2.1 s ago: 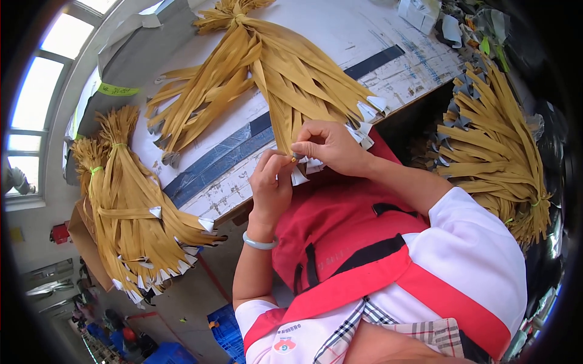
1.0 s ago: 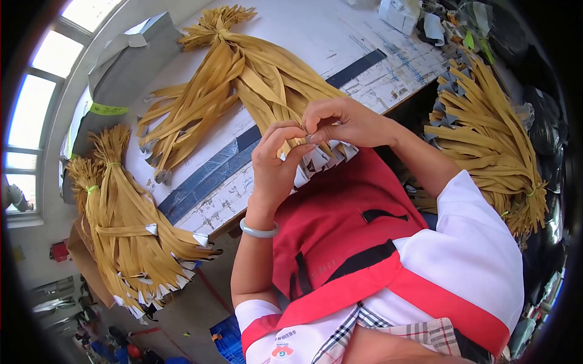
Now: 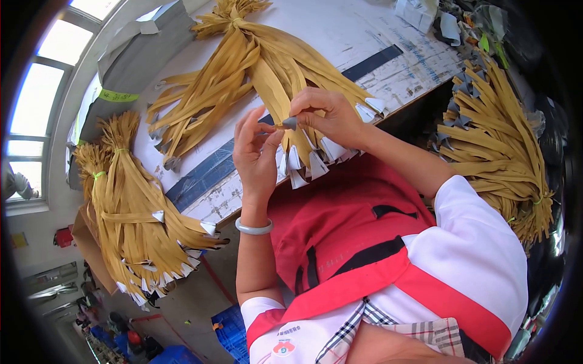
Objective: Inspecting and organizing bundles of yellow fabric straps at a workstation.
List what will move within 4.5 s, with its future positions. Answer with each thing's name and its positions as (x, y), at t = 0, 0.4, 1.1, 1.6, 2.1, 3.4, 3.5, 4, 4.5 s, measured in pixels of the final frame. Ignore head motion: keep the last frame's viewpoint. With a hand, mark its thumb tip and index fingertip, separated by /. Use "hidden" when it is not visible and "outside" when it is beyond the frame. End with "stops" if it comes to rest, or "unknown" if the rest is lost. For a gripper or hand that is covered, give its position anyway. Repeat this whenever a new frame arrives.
yellow fabric strap with grey tip: (268, 89) (251, 89) hidden hidden hidden hidden hidden hidden hidden
yellow fabric strap with grey tip: hidden hidden hidden hidden hidden (271, 106) (266, 106) (258, 102) (258, 99)
left hand: (276, 129)/(272, 120) (226, 142)/(223, 140) (297, 173)/(293, 165) (279, 162)/(276, 159) (278, 167)/(275, 165) (283, 172)/(275, 165) (280, 172)/(269, 164) (284, 188)/(274, 177) (271, 172)/(262, 170)
right hand: (295, 120)/(293, 115) (296, 102)/(303, 110) (302, 166)/(304, 163) (286, 166)/(289, 156) (284, 154)/(287, 153) (284, 169)/(280, 163) (280, 171)/(275, 165) (279, 182)/(277, 172) (273, 171)/(275, 166)

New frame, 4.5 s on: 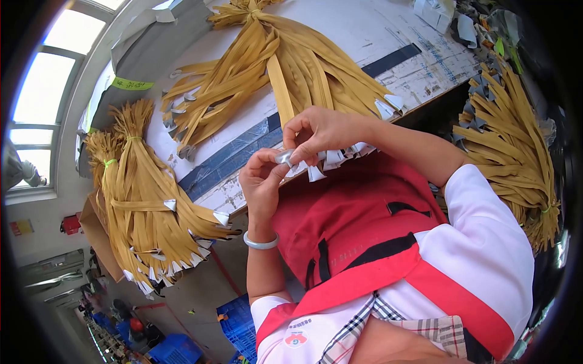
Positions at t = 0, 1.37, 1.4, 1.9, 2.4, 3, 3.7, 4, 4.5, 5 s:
yellow fabric strap with grey tip: hidden (292, 95) (288, 95) (284, 94) (292, 93) (219, 102) hidden hidden hidden hidden
yellow fabric strap with grey tip: hidden hidden hidden hidden hidden hidden (281, 92) (278, 85) (273, 81) (273, 94)
left hand: (291, 164)/(282, 161) (299, 160)/(294, 151) (300, 158)/(294, 149) (300, 158)/(294, 155) (286, 150)/(283, 146) (184, 164)/(177, 162) (302, 152)/(299, 148) (289, 145)/(283, 140) (287, 128)/(279, 119) (278, 143)/(276, 143)
right hand: (293, 163)/(295, 157) (306, 151)/(309, 146) (303, 149)/(307, 144) (303, 156)/(306, 151) (300, 138)/(297, 134) (314, 124)/(320, 123) (306, 144)/(306, 139) (295, 146)/(294, 138) (295, 125)/(296, 121) (294, 128)/(302, 133)

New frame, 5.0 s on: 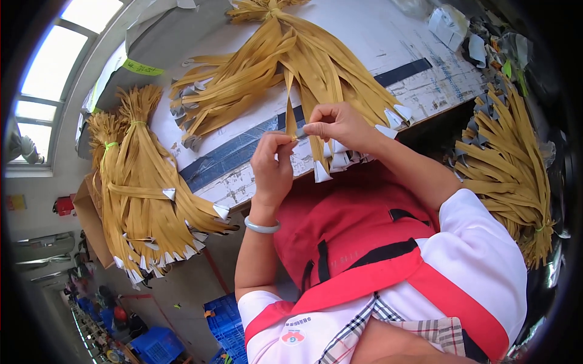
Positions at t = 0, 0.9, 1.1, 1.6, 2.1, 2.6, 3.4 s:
yellow fabric strap with grey tip: hidden (305, 104) (300, 101) (301, 98) (294, 106) (255, 89) (264, 111)
left hand: (288, 140)/(286, 139) (311, 172)/(308, 167) (304, 161)/(299, 156) (297, 150)/(297, 142) (291, 161)/(291, 163) (311, 165)/(308, 153) (308, 153)/(305, 144)
right hand: (306, 127)/(312, 132) (317, 167)/(315, 163) (310, 167)/(309, 159) (304, 150)/(309, 146) (310, 152)/(311, 152) (250, 173)/(233, 143) (318, 150)/(308, 138)

